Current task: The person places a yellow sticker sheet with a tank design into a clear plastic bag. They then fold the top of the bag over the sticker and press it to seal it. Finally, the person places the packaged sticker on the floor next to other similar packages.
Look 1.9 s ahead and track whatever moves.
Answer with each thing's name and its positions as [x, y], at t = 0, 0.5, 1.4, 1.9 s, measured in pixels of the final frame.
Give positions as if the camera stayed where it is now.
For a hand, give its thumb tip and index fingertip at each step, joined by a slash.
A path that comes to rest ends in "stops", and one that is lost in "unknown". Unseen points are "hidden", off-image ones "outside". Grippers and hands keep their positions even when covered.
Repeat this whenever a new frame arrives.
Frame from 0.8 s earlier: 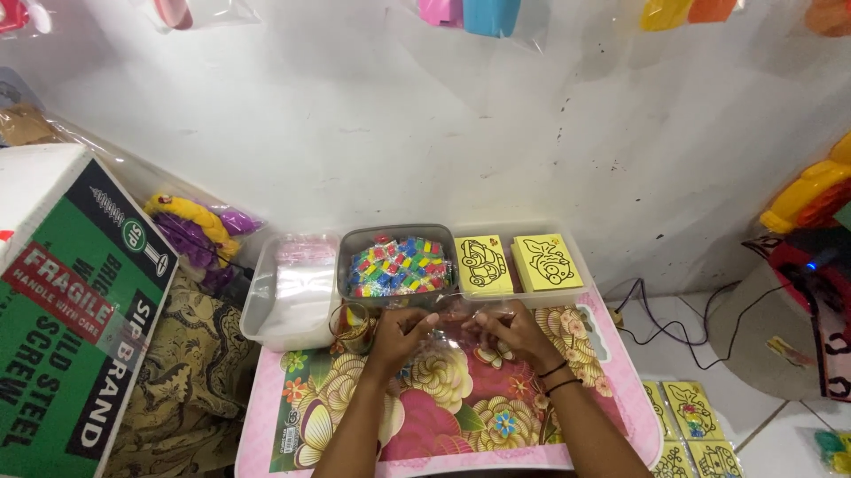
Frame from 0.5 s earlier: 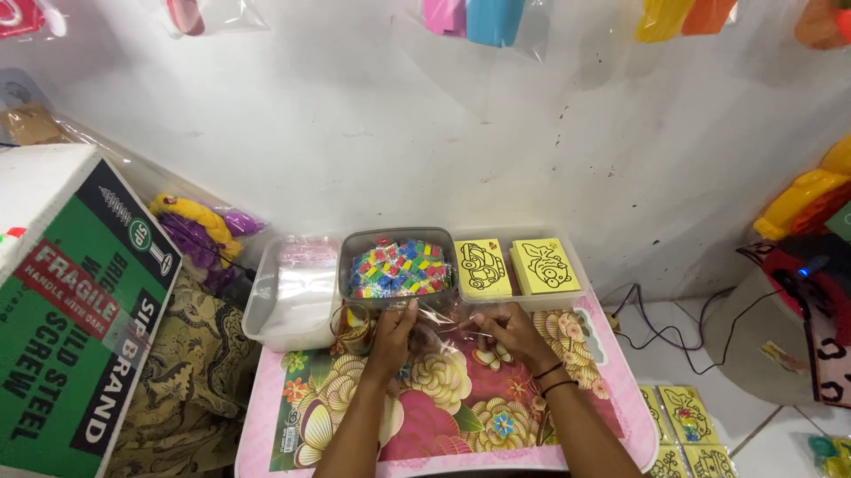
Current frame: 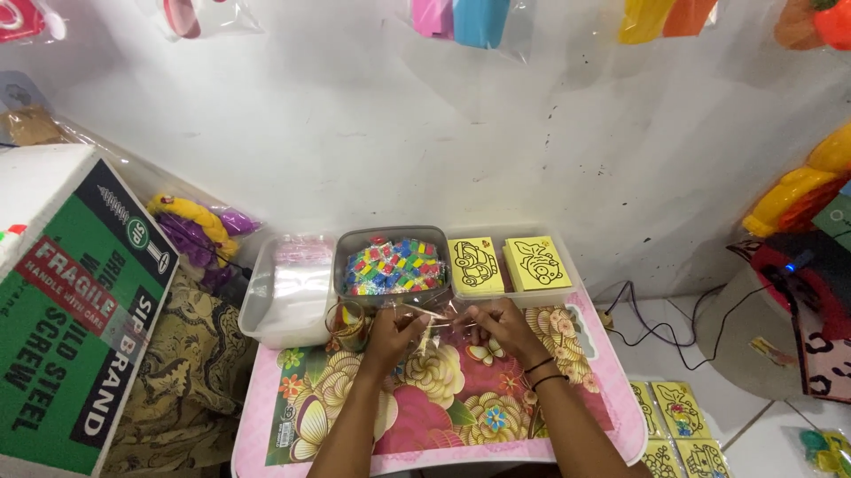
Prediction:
left hand: [431, 317]/[424, 340] [434, 311]/[420, 344] [416, 303]/[413, 331] [416, 303]/[426, 321]
right hand: [467, 310]/[460, 333] [467, 308]/[466, 338] [480, 304]/[464, 320] [478, 305]/[462, 309]

